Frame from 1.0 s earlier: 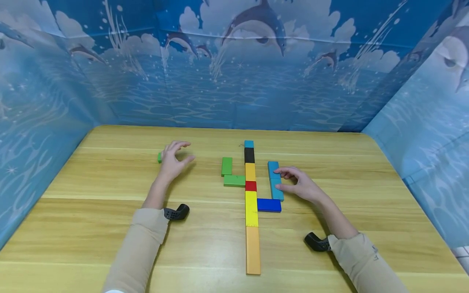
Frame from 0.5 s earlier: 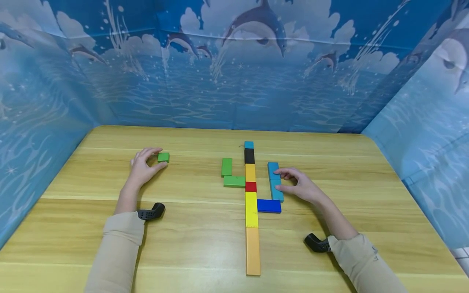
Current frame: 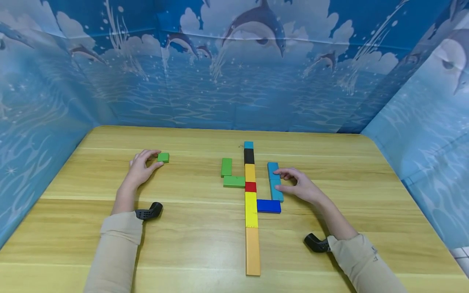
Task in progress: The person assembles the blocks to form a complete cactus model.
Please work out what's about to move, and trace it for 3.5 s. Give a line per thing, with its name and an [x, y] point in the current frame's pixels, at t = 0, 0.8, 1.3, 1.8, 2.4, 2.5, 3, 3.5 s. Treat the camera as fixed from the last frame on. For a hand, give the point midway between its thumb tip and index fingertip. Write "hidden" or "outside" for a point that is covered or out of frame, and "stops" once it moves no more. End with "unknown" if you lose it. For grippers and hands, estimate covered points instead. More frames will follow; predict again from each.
small green cube: [163, 157] [168, 154] [195, 149] [218, 149] [225, 151] stops
left hand: [168, 157] [175, 155] [202, 150] [223, 149] [231, 150] stops

